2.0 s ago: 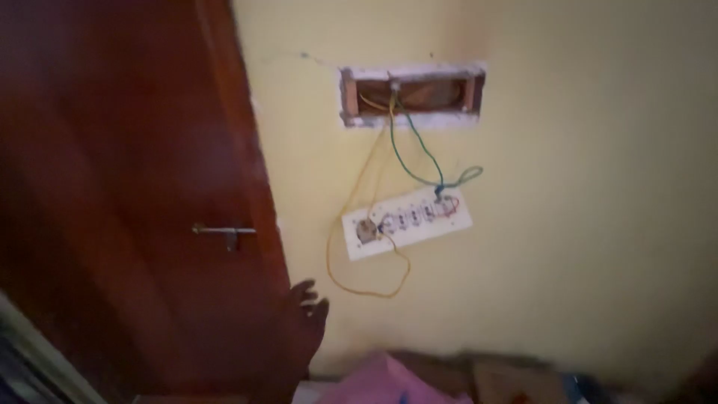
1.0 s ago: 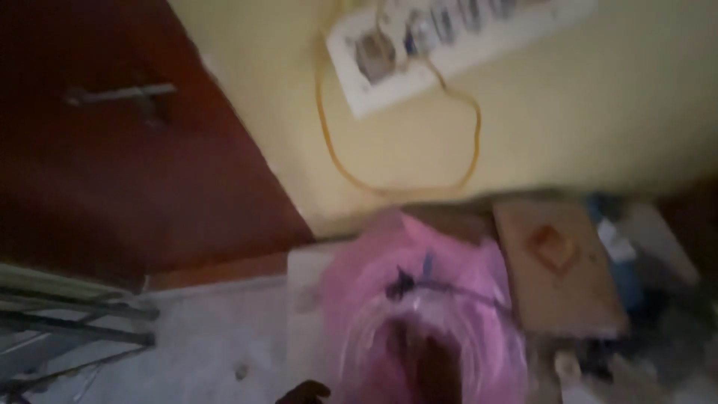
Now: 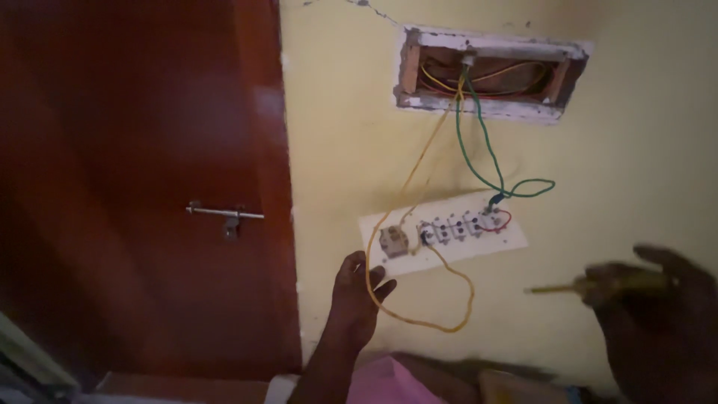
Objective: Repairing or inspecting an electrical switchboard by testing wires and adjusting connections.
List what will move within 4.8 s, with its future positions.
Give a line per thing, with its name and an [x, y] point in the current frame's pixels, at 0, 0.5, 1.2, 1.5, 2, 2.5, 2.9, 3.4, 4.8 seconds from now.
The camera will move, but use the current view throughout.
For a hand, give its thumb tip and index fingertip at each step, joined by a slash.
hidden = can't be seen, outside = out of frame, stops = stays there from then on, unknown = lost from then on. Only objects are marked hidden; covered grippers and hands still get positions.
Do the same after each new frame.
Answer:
white switchboard panel: [443, 232] [428, 234] [427, 232] [427, 232] [428, 233] [428, 237] [430, 237] [431, 237] [435, 240]
yellow tester screwdriver: [606, 285] [484, 224] [487, 219] [487, 222] [492, 216] [488, 219] [490, 221] [488, 222] [498, 224]
left hand: [372, 268]/[369, 256] [387, 289]/[371, 267] [389, 293]/[377, 267] [390, 294]/[377, 267] [391, 295]/[378, 265] [392, 301]/[375, 273] [389, 300]/[375, 272] [395, 296]/[385, 271] [391, 290]/[385, 271]
right hand: [590, 291]/[629, 254] [484, 225]/[503, 191] [473, 219]/[498, 185] [471, 222]/[496, 188] [483, 214]/[503, 180] [499, 225]/[508, 184] [494, 232]/[503, 194] [498, 225]/[504, 193] [509, 230]/[513, 195]

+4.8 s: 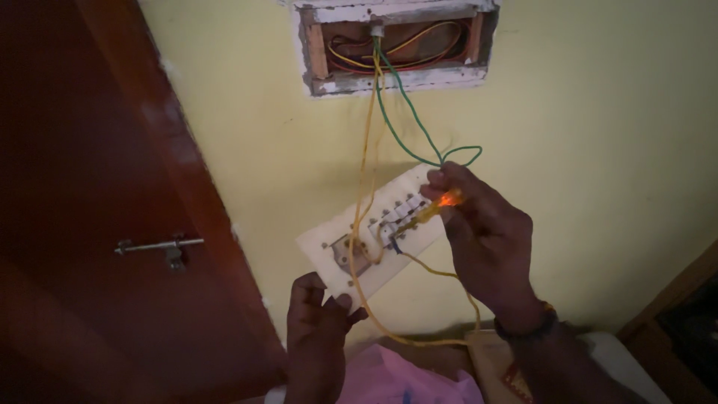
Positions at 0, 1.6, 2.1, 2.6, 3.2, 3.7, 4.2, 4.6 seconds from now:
white switchboard panel: [379, 233] [416, 197] stops
red-handled pliers: hidden hidden hidden hidden outside outside [417, 373] [423, 267]
long yellow wire: [352, 241] [376, 277] [383, 272] [389, 266] [376, 267] [373, 259] [375, 249] [376, 228]
left hand: [343, 298]/[333, 278] [341, 298]/[337, 289] [381, 242]/[374, 238] [393, 282]/[393, 282] [374, 279]/[376, 280] [369, 273]/[373, 270] [376, 282]/[372, 279] [380, 298]/[379, 297]
right hand: [446, 212]/[444, 175] [520, 311]/[514, 309] unknown

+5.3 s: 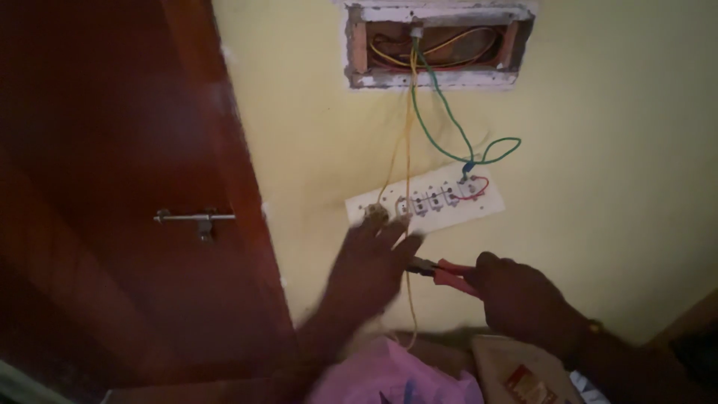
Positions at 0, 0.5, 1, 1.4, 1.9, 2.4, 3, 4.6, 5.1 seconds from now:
red-handled pliers: [447, 274] [443, 283] [502, 280] [520, 241] [508, 238] [509, 248] [518, 243] outside [654, 294]
long yellow wire: [407, 202] [407, 158] [414, 130] [436, 134] [434, 137] [437, 141] [441, 138] [441, 114] [434, 145]
left hand: [401, 257]/[405, 247] [405, 216]/[401, 218] [462, 197]/[439, 198] [485, 200]/[466, 203] [488, 207]/[482, 203] [485, 209]/[501, 200] [496, 199]/[504, 193] [512, 196]/[466, 162] [453, 220]/[461, 216]
right hand: [484, 293]/[481, 281] [493, 314]/[474, 295] [482, 331]/[467, 287] [510, 315]/[507, 242] [501, 296]/[500, 278] [493, 319]/[494, 290] [503, 302]/[492, 270] outside unknown

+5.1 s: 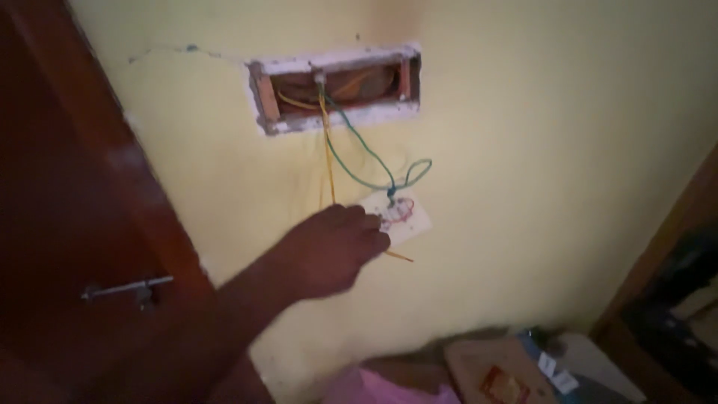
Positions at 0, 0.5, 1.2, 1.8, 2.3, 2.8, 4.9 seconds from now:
red-handled pliers: [550, 286] [445, 326] [432, 316] [450, 332] [461, 342] [450, 330] [451, 330]
long yellow wire: [332, 191] [332, 195] [335, 200] [343, 202] [352, 202] [351, 208] [350, 209]
left hand: [362, 256]/[368, 250] [339, 256]/[348, 262] [346, 264]/[353, 266] [382, 278]/[378, 273] [380, 279]/[378, 279] [379, 277]/[375, 281] [381, 284]/[376, 283]

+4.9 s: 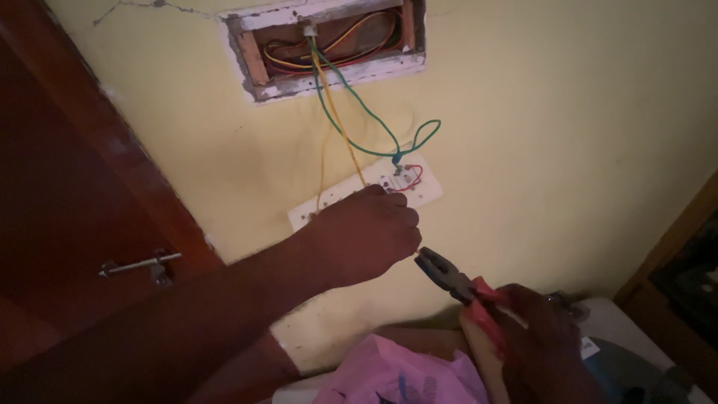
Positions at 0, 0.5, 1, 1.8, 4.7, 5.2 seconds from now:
red-handled pliers: [471, 294] hidden hidden [461, 323] hidden hidden
long yellow wire: [357, 171] [361, 169] [355, 175] [357, 171] [273, 191] [289, 181]
left hand: [394, 250]/[388, 249] [404, 255]/[400, 251] [392, 254]/[393, 251] [396, 251]/[389, 249] [237, 198]/[251, 201] [251, 199]/[277, 197]

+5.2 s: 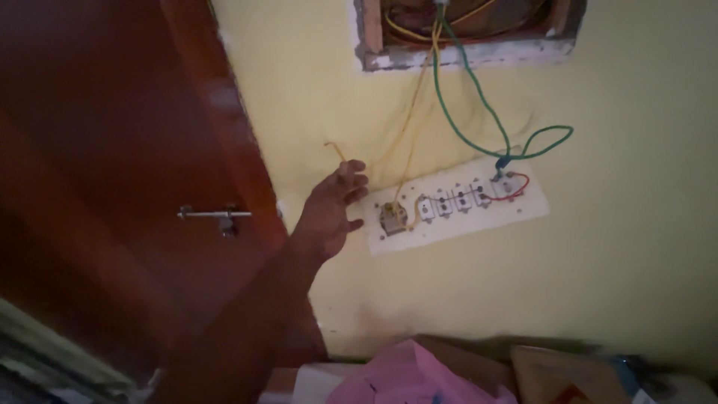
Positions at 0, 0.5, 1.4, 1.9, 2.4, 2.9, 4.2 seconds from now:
white switchboard panel: [455, 204] [437, 205] [442, 214] [442, 214] [441, 215] [440, 217] [456, 219]
yellow tester screwdriver: hidden [563, 326] [511, 174] [509, 175] [500, 174] [497, 172] [543, 198]
long yellow wire: [381, 157] [376, 145] [385, 141] [388, 140] [384, 143] [386, 144] [401, 130]
left hand: [344, 166]/[363, 171] [341, 169]/[356, 167] [353, 170]/[360, 169] [353, 169]/[367, 165] [349, 168]/[369, 165] [357, 173]/[365, 166] [407, 156]/[404, 145]

